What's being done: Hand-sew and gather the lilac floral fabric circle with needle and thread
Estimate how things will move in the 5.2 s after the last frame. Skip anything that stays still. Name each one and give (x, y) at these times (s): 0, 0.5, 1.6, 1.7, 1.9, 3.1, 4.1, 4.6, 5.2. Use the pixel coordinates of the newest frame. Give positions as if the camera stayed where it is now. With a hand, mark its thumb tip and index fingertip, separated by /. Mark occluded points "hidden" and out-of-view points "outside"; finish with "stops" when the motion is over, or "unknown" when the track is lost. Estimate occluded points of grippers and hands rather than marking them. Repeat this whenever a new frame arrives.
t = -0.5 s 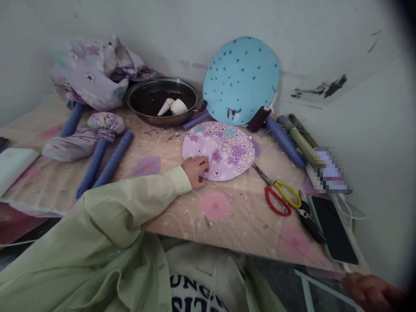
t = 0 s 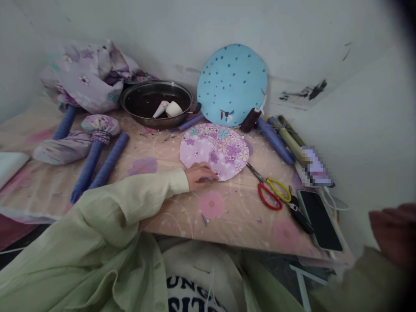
red and yellow handled scissors: (265, 182) (265, 182) (274, 186) (281, 190) (283, 214) (213, 199) (213, 196) (250, 200) (269, 213)
needle with dark thread: hidden (215, 156) (211, 155) (208, 156) (204, 161) (189, 179) (188, 180) (193, 170) (230, 125)
left hand: (209, 183)/(217, 181) (214, 151)/(214, 155) (205, 146)/(204, 151) (203, 147)/(202, 152) (197, 154)/(196, 158) (182, 176)/(183, 181) (181, 177)/(181, 183) (187, 168)/(186, 174) (225, 117)/(228, 121)

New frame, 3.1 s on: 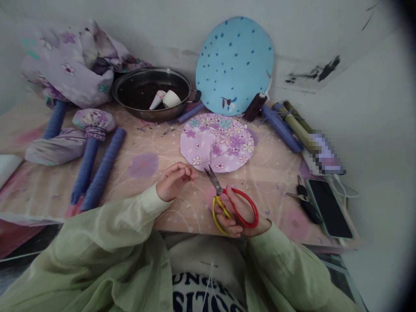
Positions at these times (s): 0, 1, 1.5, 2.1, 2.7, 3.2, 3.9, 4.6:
red and yellow handled scissors: (223, 195) (223, 192) (264, 194) (287, 208) (287, 208) (287, 208) hidden hidden
needle with dark thread: (194, 173) (192, 175) (198, 164) (241, 109) (239, 125) (240, 122) (240, 144) (283, 113)
left hand: (186, 171)/(187, 177) (185, 172)/(185, 178) (191, 163)/(191, 169) (234, 100)/(239, 104) (245, 88)/(254, 90) (250, 86)/(257, 87) (240, 114)/(246, 116) (284, 120)/(282, 128)
right hand: (225, 184)/(219, 212) (227, 183)/(220, 213) (252, 201)/(261, 208) (269, 171)/(267, 169) (246, 147)/(235, 150) (246, 142)/(239, 148) (249, 157)/(245, 161) (287, 96)/(287, 100)

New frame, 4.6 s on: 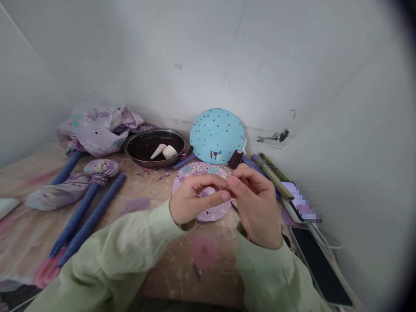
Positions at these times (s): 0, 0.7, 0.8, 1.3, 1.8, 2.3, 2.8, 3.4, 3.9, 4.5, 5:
needle with dark thread: (229, 188) (225, 184) (225, 185) (226, 185) (219, 178) (212, 182) (209, 189) (205, 173) (212, 181) (214, 176) (219, 176)
left hand: (230, 193)/(233, 195) (226, 188)/(229, 193) (226, 190)/(228, 195) (227, 192)/(227, 197) (215, 173)/(210, 186) (212, 177)/(207, 184) (212, 180)/(205, 187) (205, 168)/(209, 169) (210, 182)/(212, 183) (212, 180)/(213, 181) (218, 179)/(214, 182)
right hand: (229, 180)/(230, 182) (227, 177)/(227, 180) (226, 176)/(226, 180) (228, 173)/(229, 181) (235, 173)/(234, 177) (208, 188)/(211, 188) (204, 194)/(206, 201) (207, 182)/(209, 189) (211, 182)/(212, 187) (216, 177)/(216, 183) (221, 175)/(221, 177)

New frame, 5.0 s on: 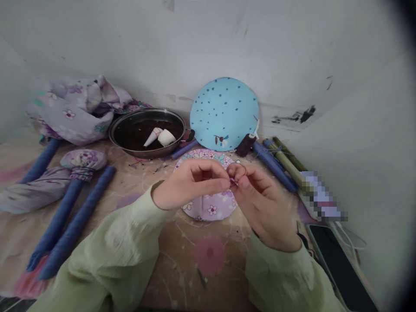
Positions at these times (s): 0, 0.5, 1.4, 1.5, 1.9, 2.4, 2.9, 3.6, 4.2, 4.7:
needle with dark thread: (235, 179) (234, 179) (235, 181) (234, 181) (233, 183) (232, 184) (231, 186) (233, 185) (239, 190) (243, 186)
left hand: (233, 186)/(226, 189) (228, 183)/(225, 189) (228, 185)/(223, 191) (228, 185)/(222, 190) (229, 185)/(225, 191) (225, 191)/(228, 192) (229, 194)/(231, 191) (226, 188)/(225, 191) (233, 188)/(237, 195) (246, 194)/(243, 197)
right hand: (239, 180)/(237, 182) (233, 184)/(234, 188) (235, 187)/(236, 191) (235, 188)/(235, 192) (233, 188)/(233, 191) (234, 189)/(234, 191) (233, 189)/(234, 193) (237, 187)/(239, 189) (244, 188)/(245, 189) (243, 186)/(248, 188)

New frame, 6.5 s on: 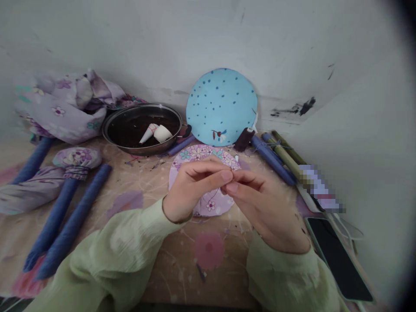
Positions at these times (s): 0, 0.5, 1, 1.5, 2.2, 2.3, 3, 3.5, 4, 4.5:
needle with dark thread: (229, 182) (230, 176) (230, 178) (239, 175) (244, 175) (245, 175) (252, 177) (251, 175) (237, 170) (222, 165)
left hand: (234, 173)/(236, 181) (231, 169)/(232, 178) (230, 171)/(230, 179) (233, 175)/(231, 189) (234, 178)/(236, 195) (235, 179)/(236, 195) (239, 186)/(238, 199) (228, 181)/(237, 192) (234, 175)/(238, 163) (209, 155)/(208, 150)
right hand: (225, 185)/(225, 182) (230, 182)/(228, 160) (229, 183)/(229, 174) (246, 171)/(245, 171) (253, 167)/(253, 165) (254, 167)/(253, 165) (265, 163)/(263, 163) (266, 162)/(264, 164) (244, 174)/(242, 175) (235, 179)/(234, 182)

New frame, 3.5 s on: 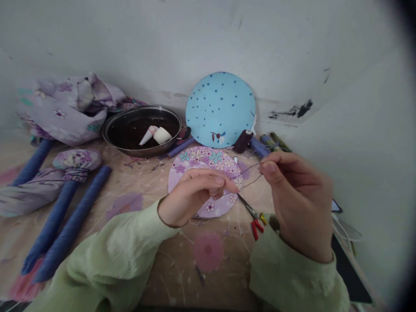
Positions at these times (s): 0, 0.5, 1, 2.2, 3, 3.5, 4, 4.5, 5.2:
needle with dark thread: (248, 176) (235, 172) (220, 167) (225, 177) (232, 185) (230, 186) (219, 181) (214, 189) (229, 176)
left hand: (226, 182)/(235, 193) (232, 177)/(236, 164) (207, 157)/(206, 152) (226, 172)/(227, 180) (234, 194)/(236, 198) (226, 191)/(223, 202) (219, 176)/(212, 184) (219, 179)/(213, 186) (232, 186)/(225, 189)
right hand: (264, 164)/(262, 165) (242, 176)/(240, 177) (233, 181)/(232, 183) (231, 185)/(228, 187) (234, 181)/(235, 181) (254, 173)/(249, 180) (222, 184)/(219, 187) (209, 197)/(208, 204) (232, 173)/(230, 175)

